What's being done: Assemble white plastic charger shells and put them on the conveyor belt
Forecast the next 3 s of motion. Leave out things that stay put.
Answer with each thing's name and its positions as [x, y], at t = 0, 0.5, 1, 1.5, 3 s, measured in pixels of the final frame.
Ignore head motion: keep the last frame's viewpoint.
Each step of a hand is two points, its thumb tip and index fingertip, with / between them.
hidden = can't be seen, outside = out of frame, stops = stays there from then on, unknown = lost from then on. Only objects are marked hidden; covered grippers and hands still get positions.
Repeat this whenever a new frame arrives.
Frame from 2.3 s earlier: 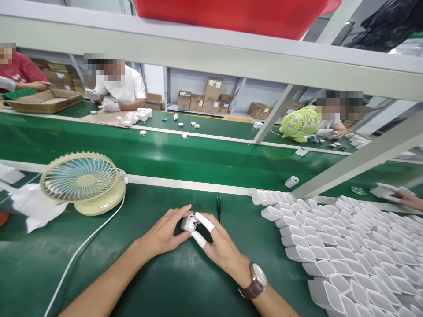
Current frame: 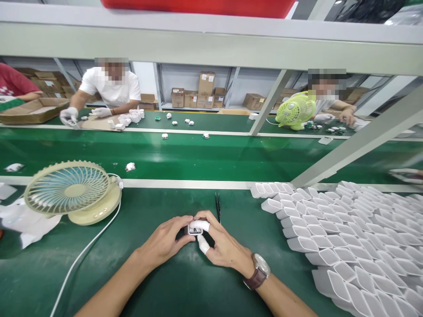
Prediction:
white plastic charger shell: [195, 229] [194, 228] [193, 226] [192, 223] [211, 167]
left hand: [190, 236]/[192, 219] [190, 235]/[191, 219] [195, 238]/[194, 215] [192, 232]/[188, 211] [231, 176]/[233, 167]
right hand: [201, 236]/[190, 227] [202, 234]/[195, 225] [200, 228]/[195, 215] [200, 224]/[192, 215] [180, 258]/[174, 245]

